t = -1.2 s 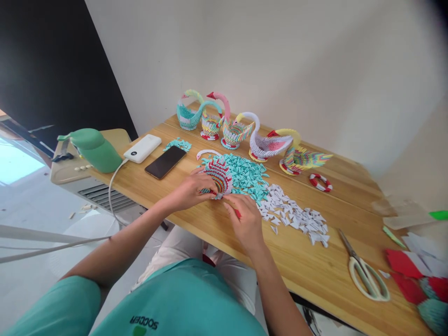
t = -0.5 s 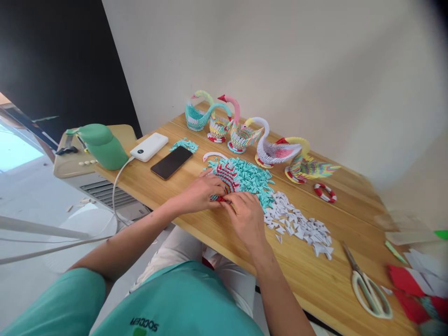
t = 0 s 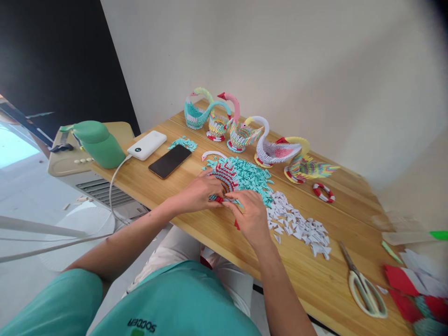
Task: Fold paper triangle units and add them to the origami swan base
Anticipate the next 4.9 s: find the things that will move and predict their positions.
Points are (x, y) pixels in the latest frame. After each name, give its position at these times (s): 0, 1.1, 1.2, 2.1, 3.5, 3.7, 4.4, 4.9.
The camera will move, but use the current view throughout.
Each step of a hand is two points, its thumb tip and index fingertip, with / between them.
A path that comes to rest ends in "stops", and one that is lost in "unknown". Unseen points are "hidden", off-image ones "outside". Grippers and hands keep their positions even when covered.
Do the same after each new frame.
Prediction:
red paper triangle unit: hidden (244, 196) (247, 210) hidden (229, 198) stops
right hand: (224, 200)/(224, 198) (246, 198)/(244, 198) (250, 208)/(248, 209) (222, 202)/(222, 198) (232, 195)/(231, 196) (231, 196)/(229, 198) stops

